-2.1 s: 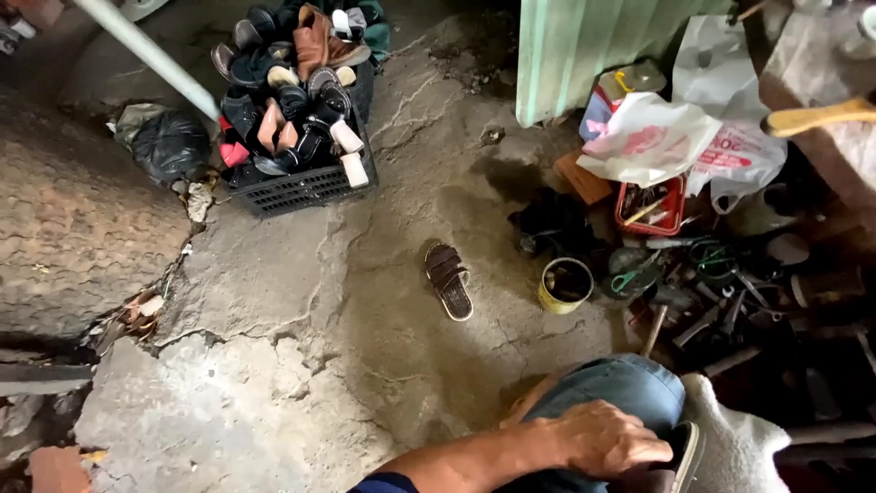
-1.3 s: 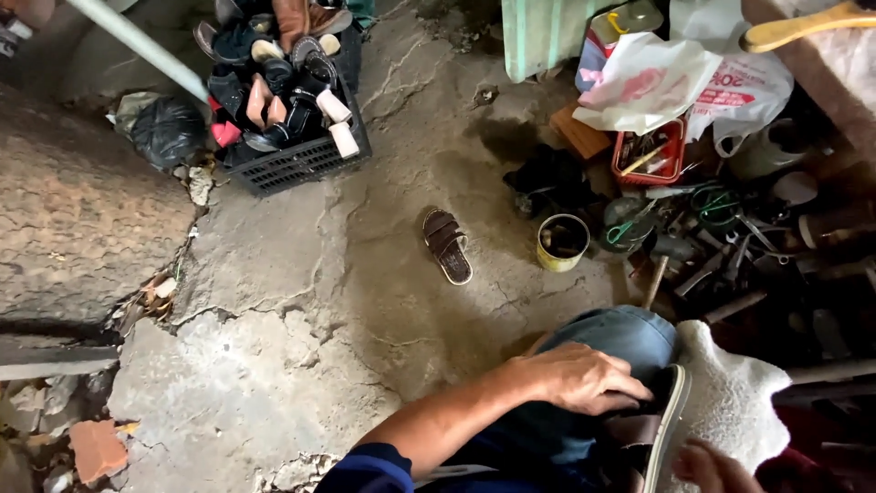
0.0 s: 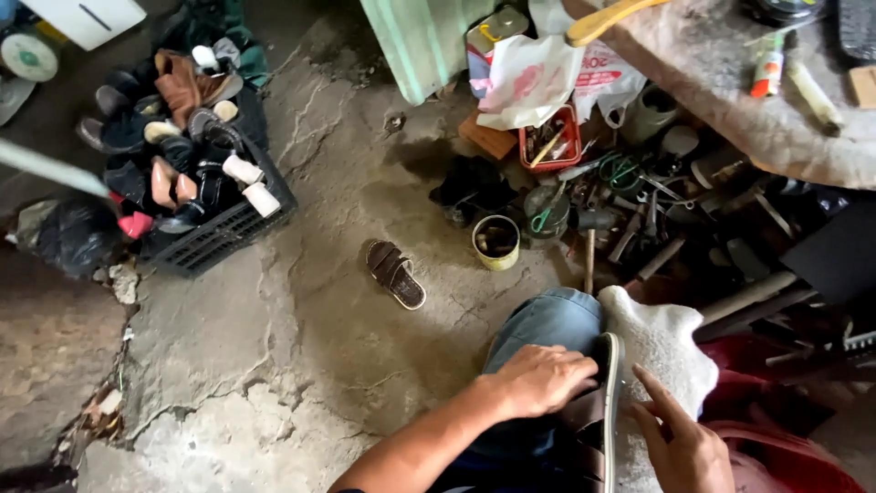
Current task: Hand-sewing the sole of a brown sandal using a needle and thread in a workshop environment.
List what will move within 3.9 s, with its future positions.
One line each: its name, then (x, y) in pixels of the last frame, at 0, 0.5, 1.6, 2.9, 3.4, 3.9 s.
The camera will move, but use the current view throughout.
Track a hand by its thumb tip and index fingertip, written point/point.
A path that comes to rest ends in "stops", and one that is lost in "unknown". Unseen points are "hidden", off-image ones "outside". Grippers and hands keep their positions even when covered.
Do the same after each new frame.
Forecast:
brown strap sandal: (595, 422) (600, 455) (582, 455) (594, 442) (590, 450) (596, 439)
sewing awl needle: hidden (531, 362) (536, 351) (554, 379) (538, 350) (574, 378)
left hand: (592, 381)/(584, 377) (552, 384)/(501, 364) (546, 349)/(514, 369) (557, 390)/(544, 394) (563, 356)/(563, 343) (563, 367)/(584, 346)
right hand: (637, 419)/(642, 369) (640, 436)/(666, 401) (577, 365)/(578, 357) (613, 386)/(629, 358) (627, 469)/(629, 492) outside

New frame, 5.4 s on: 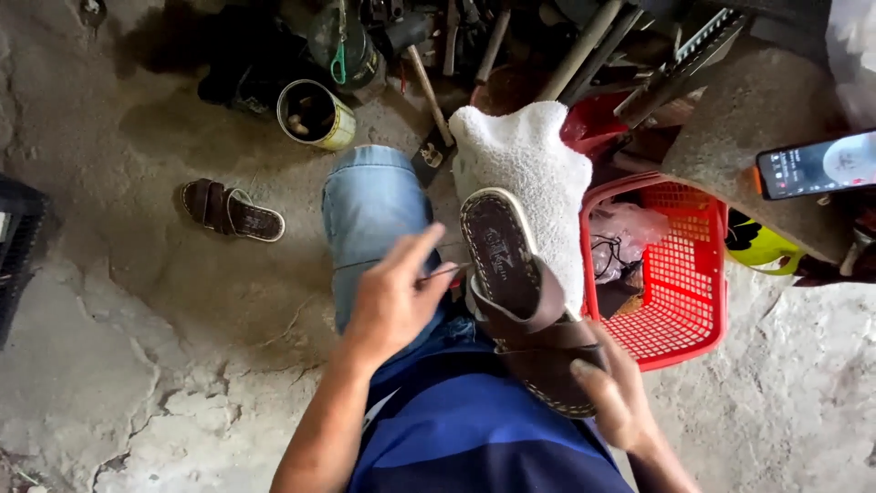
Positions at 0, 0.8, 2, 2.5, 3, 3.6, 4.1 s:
brown strap sandal: (528, 304) (488, 312) (543, 288) (544, 294) (549, 295) (537, 318) (501, 326)
sewing awl needle: (441, 273) (430, 295) (531, 278) (529, 273) (527, 272) hidden hidden
left hand: (449, 273)/(437, 225) (425, 290)/(438, 269) (495, 311)/(516, 285) (492, 303)/(520, 274) (485, 304)/(517, 273) (454, 299)/(479, 275) (445, 294)/(453, 288)
right hand: (582, 376)/(568, 320) (644, 286)/(635, 305) (632, 300)/(607, 286) (634, 307)/(614, 295) (636, 312)/(616, 295) (520, 391)/(549, 300) (504, 369)/(529, 304)

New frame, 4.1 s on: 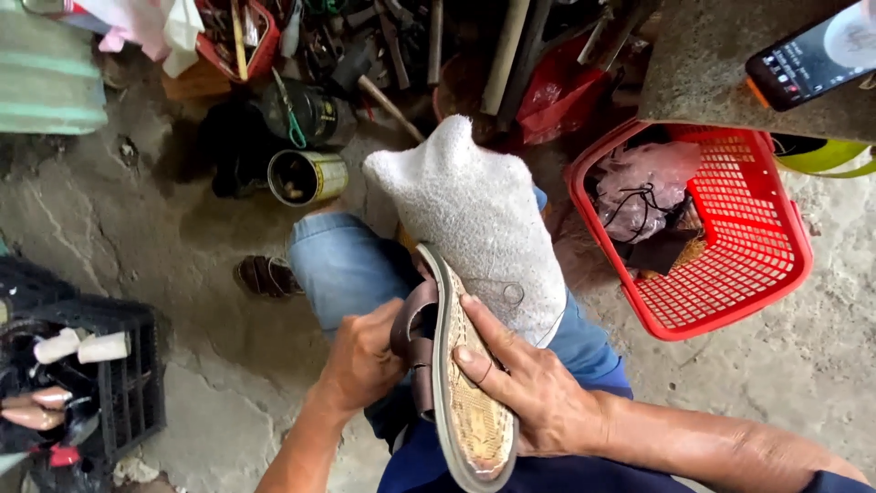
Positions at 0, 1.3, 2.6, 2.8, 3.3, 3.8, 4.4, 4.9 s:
brown strap sandal: (458, 367) (434, 387) (444, 379) (441, 359) (450, 347) (454, 352) (433, 362) (459, 359)
sewing awl needle: hidden hidden hidden hidden hidden (335, 350) (362, 321) (362, 322)
thin dark sewing thread: (506, 292) (497, 305) hidden hidden hidden hidden hidden (484, 261)
left hand: (407, 342)/(409, 337) (409, 349)/(411, 324) (407, 330)/(417, 305) (389, 311)/(408, 290) (411, 312)/(395, 317) (361, 336)/(339, 354) (379, 325)/(359, 340) (365, 326)/(363, 345)
right hand: (470, 411)/(457, 351) (546, 313)/(550, 308) (455, 315)/(435, 301) (460, 312)/(419, 287) (471, 322)/(424, 278) (454, 319)/(429, 278) (427, 307)/(407, 281) (400, 298)/(400, 295)

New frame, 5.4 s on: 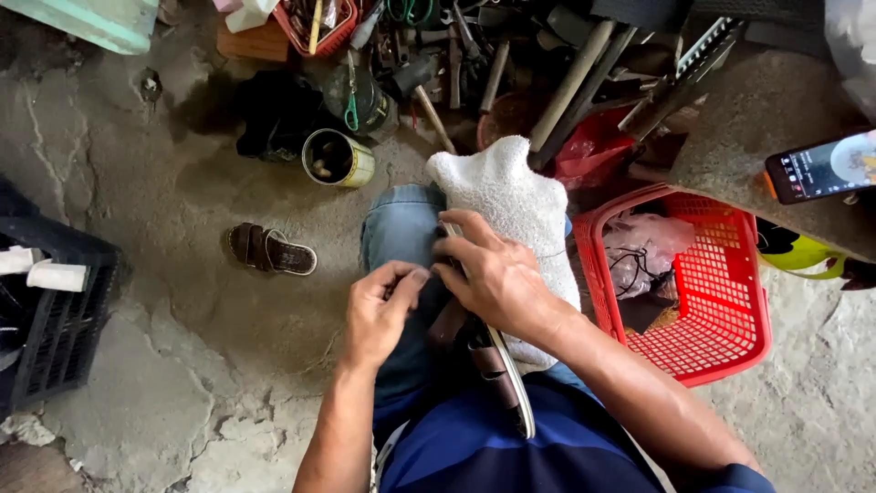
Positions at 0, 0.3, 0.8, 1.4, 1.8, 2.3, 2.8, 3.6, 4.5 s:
brown strap sandal: (490, 342) (486, 333) (498, 330) (514, 334) (522, 334) (511, 333) (486, 335) (491, 325) (491, 326)
sewing awl needle: (397, 288) (420, 304) (421, 298) (476, 290) (487, 295) (395, 340) (214, 376) (443, 298) hidden
left hand: (420, 277)/(426, 283) (430, 286)/(428, 312) (455, 287)/(435, 300) (457, 286)/(475, 268) (473, 286)/(485, 270) (428, 350)/(415, 353) (222, 385)/(216, 389) (448, 298)/(458, 284) (443, 305)/(451, 279)
right hand: (444, 267)/(436, 256) (461, 314)/(460, 229) (505, 311)/(497, 289) (528, 305)/(510, 316) (537, 303)/(519, 314) (512, 312)/(506, 298) (505, 288)/(516, 248) (532, 282)/(523, 297) (495, 304)/(488, 267)

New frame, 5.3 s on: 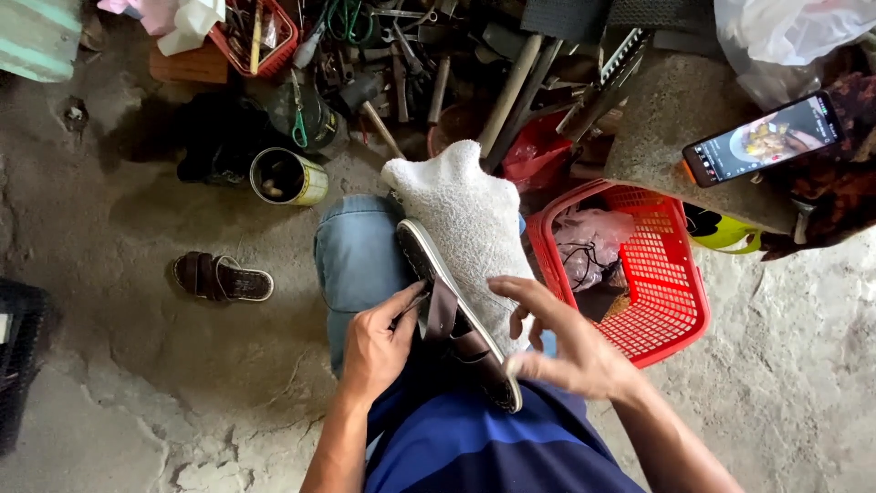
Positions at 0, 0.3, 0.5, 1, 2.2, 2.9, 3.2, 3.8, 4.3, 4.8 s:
brown strap sandal: (452, 318) (454, 315) (455, 315) (460, 314) (512, 291) (507, 283) (509, 286) (524, 292) (460, 326) (452, 326)
sewing awl needle: (411, 307) (411, 307) (411, 308) (406, 306) (477, 293) (483, 293) (479, 285) (468, 285) hidden hidden
left hand: (412, 307)/(425, 286) (413, 312)/(418, 286) (413, 312)/(418, 284) (414, 306)/(416, 281) (455, 331)/(468, 298) (456, 331)/(476, 297) (451, 326)/(472, 290) (442, 326)/(460, 288) (374, 331)/(382, 329) (367, 331)/(388, 317)
right hand: (501, 373)/(493, 286) (496, 424)/(506, 310) (489, 398)/(497, 321) (491, 402)/(480, 327) (546, 318)/(538, 289) (546, 303)/(528, 295) (544, 308)/(530, 293) (540, 333)/(537, 292) (461, 386)/(461, 314) (460, 391)/(455, 316)

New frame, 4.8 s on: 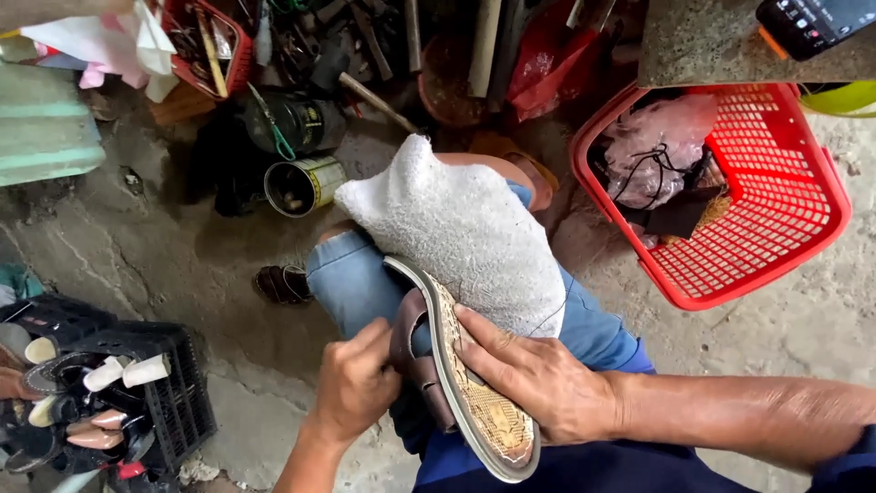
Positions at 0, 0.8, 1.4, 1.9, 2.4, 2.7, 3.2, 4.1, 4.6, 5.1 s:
brown strap sandal: (458, 367) (463, 371) (461, 371) (463, 375) (465, 369) (457, 381) (449, 361) (451, 354) (443, 356) (445, 357)
left hand: (387, 366)/(404, 348) (395, 362)/(414, 344) (412, 341)/(426, 335) (414, 353)/(419, 344) (416, 335)/(426, 338) (414, 342)/(418, 329) (423, 331)/(418, 308) (398, 325)/(412, 296) (425, 333)/(411, 309) (420, 338)/(407, 308)
right hand: (493, 415)/(466, 344) (498, 410)/(469, 344) (498, 404)/(471, 343) (503, 402)/(474, 347) (503, 403)/(474, 343) (515, 459)/(476, 366) outside (700, 77)/(702, 33) (470, 336)/(470, 321) (467, 337)/(453, 326)

